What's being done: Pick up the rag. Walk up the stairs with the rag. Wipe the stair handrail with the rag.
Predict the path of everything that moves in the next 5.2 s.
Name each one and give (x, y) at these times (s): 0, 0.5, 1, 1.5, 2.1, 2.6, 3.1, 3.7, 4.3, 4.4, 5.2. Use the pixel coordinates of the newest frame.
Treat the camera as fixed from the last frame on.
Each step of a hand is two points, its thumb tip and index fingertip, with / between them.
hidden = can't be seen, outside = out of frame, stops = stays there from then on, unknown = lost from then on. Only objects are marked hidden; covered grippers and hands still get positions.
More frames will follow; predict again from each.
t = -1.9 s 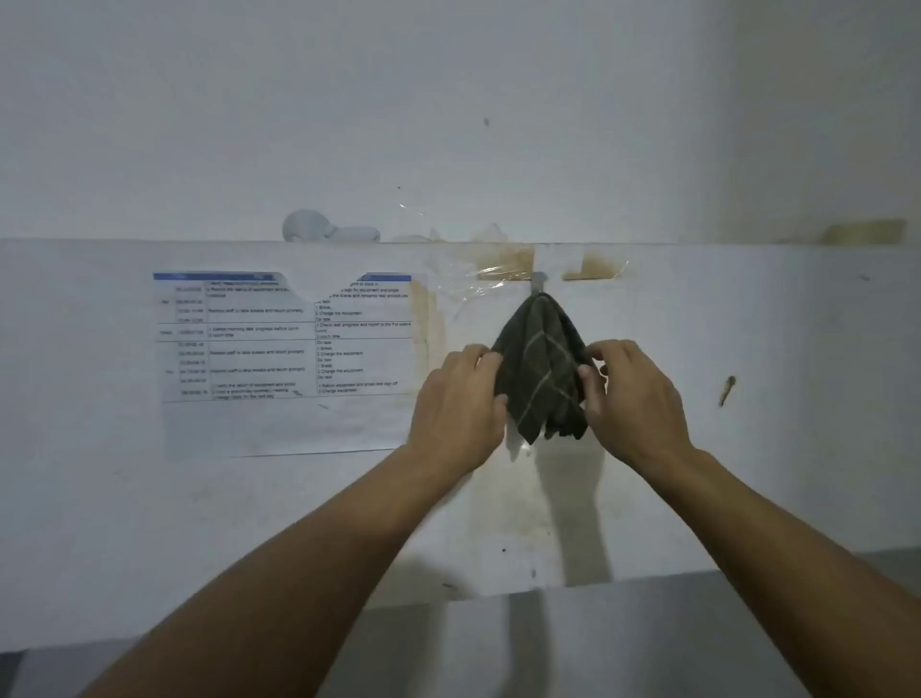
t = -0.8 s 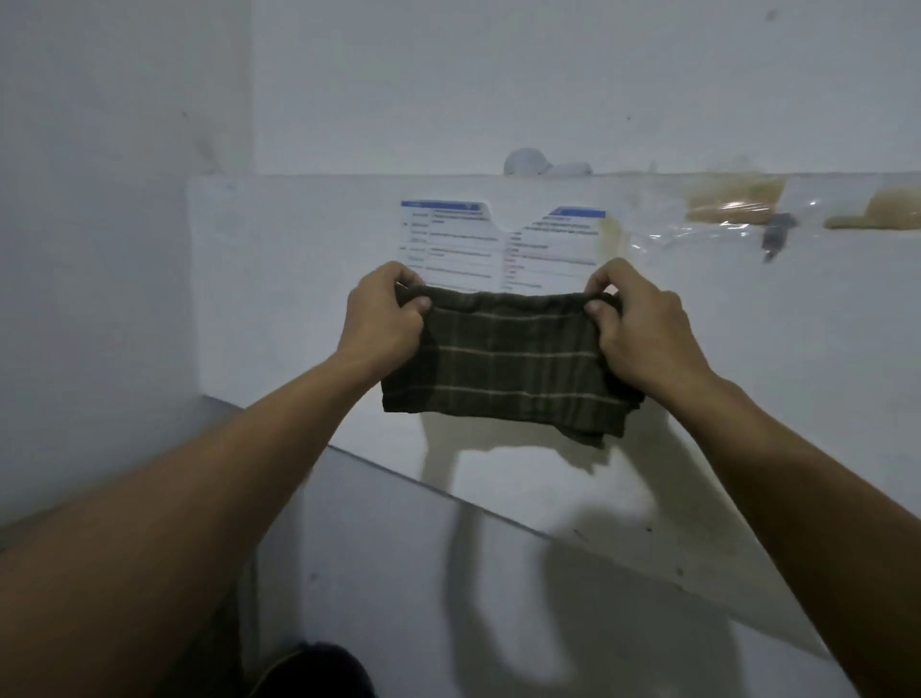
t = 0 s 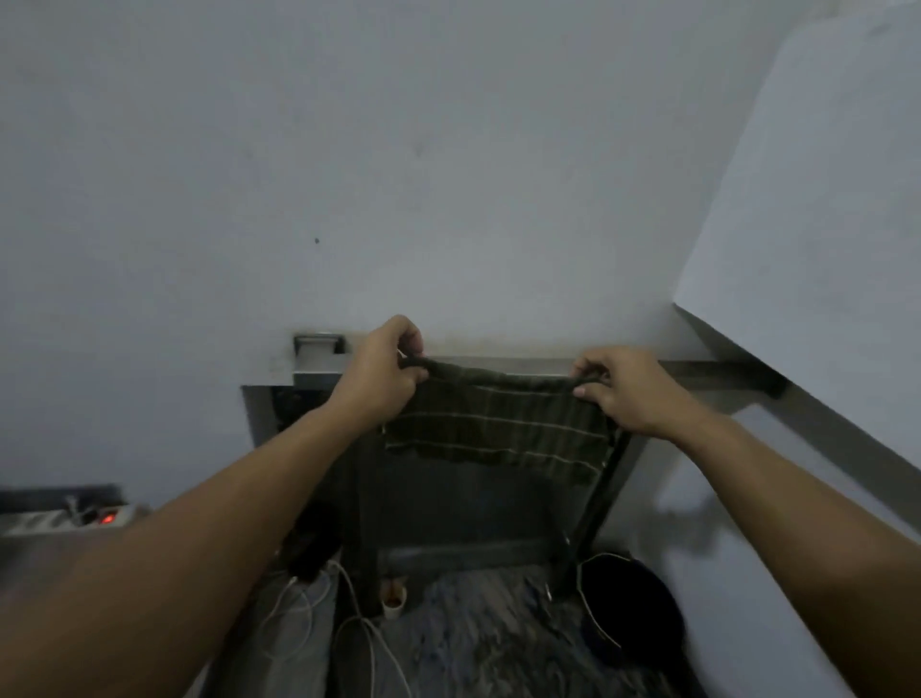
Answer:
green plaid rag: (497, 417) (242, 378) outside hidden hidden hidden hidden hidden hidden hidden hidden
left hand: (420, 368)/(422, 354) (124, 374)/(155, 366) outside unknown
right hand: (574, 393)/(571, 385) (321, 326)/(291, 334) outside outside unknown

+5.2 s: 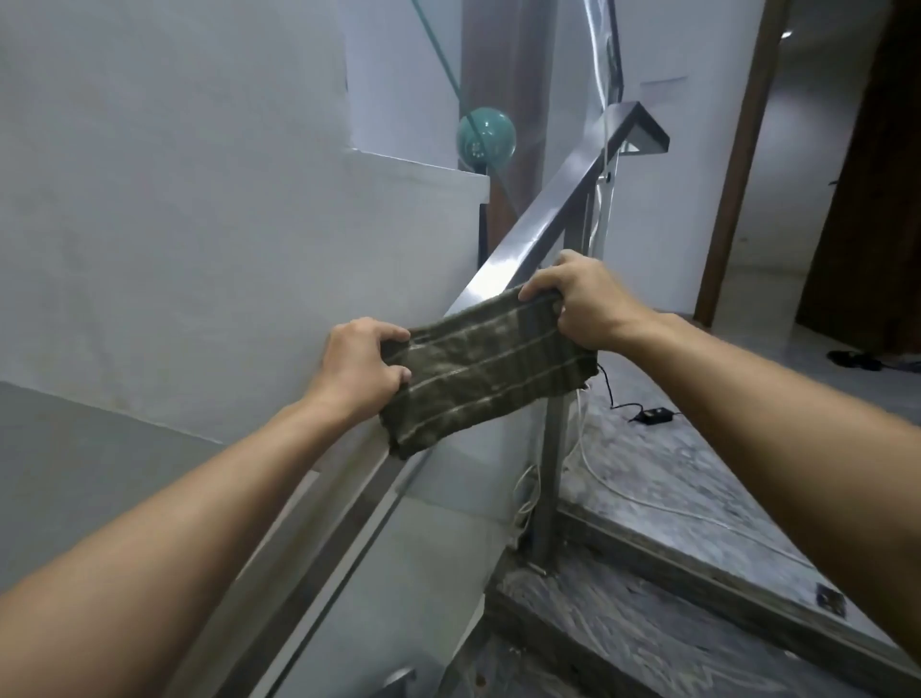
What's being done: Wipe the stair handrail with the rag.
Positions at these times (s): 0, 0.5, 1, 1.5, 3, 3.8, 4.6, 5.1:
green plaid rag: (484, 367) (473, 323) (469, 309) (461, 329) outside outside hidden hidden
left hand: (410, 371)/(404, 333) (436, 351)/(427, 338) (471, 347)/(434, 307) (464, 362)/(422, 321) outside outside unknown
right hand: (551, 307)/(521, 299) (493, 260)/(476, 264) (502, 296)/(483, 262) (484, 327)/(456, 279) outside/(187, 636) outside unknown

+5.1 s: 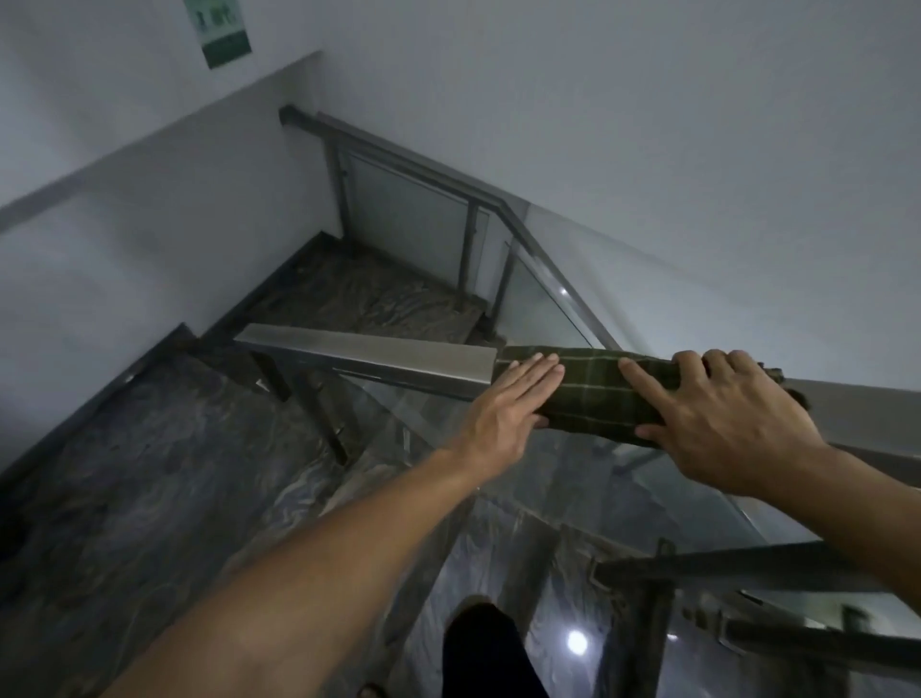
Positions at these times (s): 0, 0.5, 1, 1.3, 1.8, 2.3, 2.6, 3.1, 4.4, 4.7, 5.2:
green plaid rag: (604, 391) (434, 365) (335, 349) (302, 346) (287, 342) (279, 340) (264, 337) (261, 331) (252, 333) (256, 337) (270, 366)
left hand: (540, 419)/(551, 367) (402, 380)/(411, 339) (313, 360)/(321, 329) (285, 354)/(292, 328) (271, 356)/(284, 321) (256, 353)/(273, 329) (236, 345)/(256, 323) (231, 339)/(255, 321) (266, 337)/(259, 326) (273, 334)/(262, 333) (282, 351)/(280, 366)
right hand: (633, 426)/(625, 348) (442, 385)/(446, 335) (332, 363)/(338, 325) (294, 358)/(302, 322) (281, 351)/(299, 322) (287, 357)/(297, 327) (278, 357)/(284, 323) (264, 349)/(285, 324) (242, 339)/(242, 332) (248, 338)/(248, 341) (258, 368)/(268, 377)

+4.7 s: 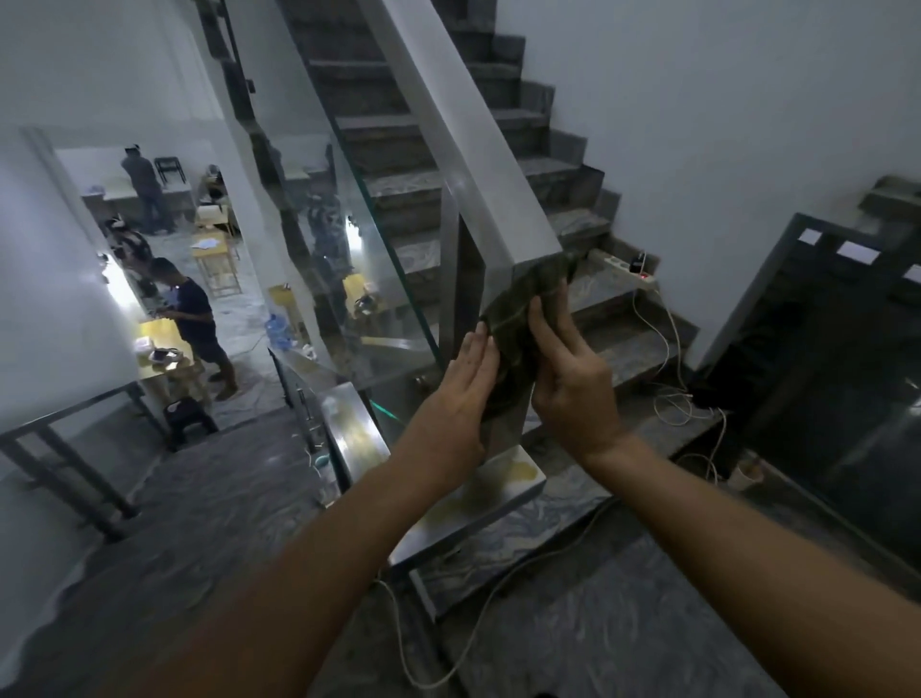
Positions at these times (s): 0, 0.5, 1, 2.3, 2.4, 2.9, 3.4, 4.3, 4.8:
green plaid rag: (512, 338) (506, 473) (470, 501) (399, 500) (392, 500) (370, 453) (353, 439) (406, 521) (476, 510)
left hand: (471, 415)/(495, 327) (468, 513)/(483, 455) (459, 535)/(433, 482) (397, 476)/(395, 433) (393, 469)/(394, 425) (374, 427)/(376, 393) (356, 418)/(350, 381) (378, 516)/(374, 461) (465, 539)/(447, 481)
right hand: (533, 347)/(532, 299) (533, 487)/(513, 424) (498, 526)/(491, 460) (406, 531)/(415, 507) (396, 528)/(416, 515) (365, 494)/(391, 454) (354, 480)/(372, 433) (446, 573)/(458, 535) (516, 510)/(513, 457)

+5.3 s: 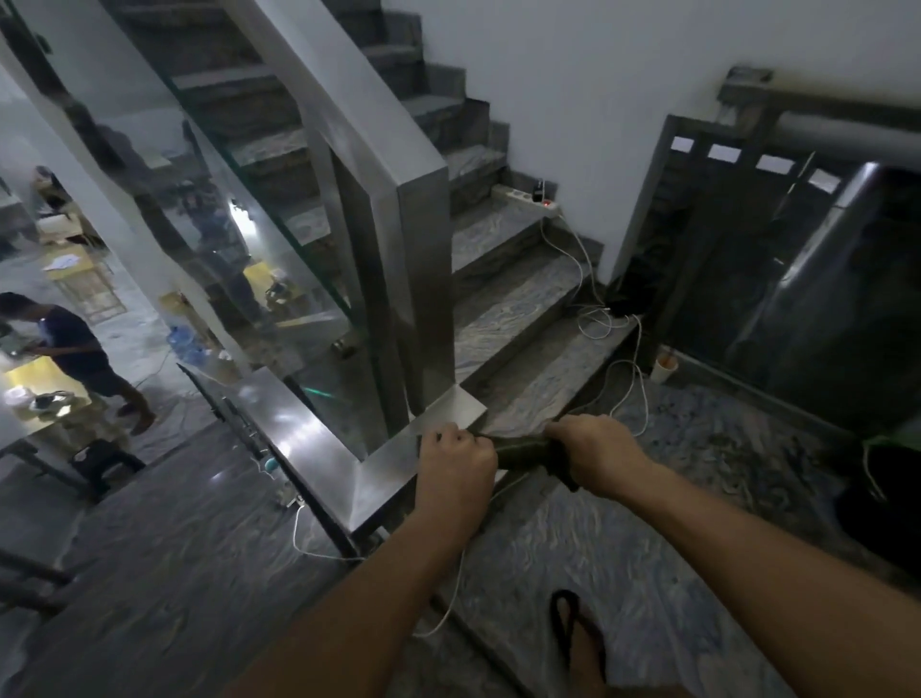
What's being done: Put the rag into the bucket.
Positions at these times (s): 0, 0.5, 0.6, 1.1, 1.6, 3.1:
green plaid rag: (521, 452) (682, 401) (718, 383) (894, 277) outside outside
left hand: (490, 460)/(481, 446) (634, 391)/(636, 390) (668, 373)/(672, 370) (838, 260)/(839, 263) outside/(920, 244) (919, 448)/outside
right hand: (553, 459)/(546, 442) (732, 406)/(716, 396) (767, 389)/(748, 379) outside outside outside

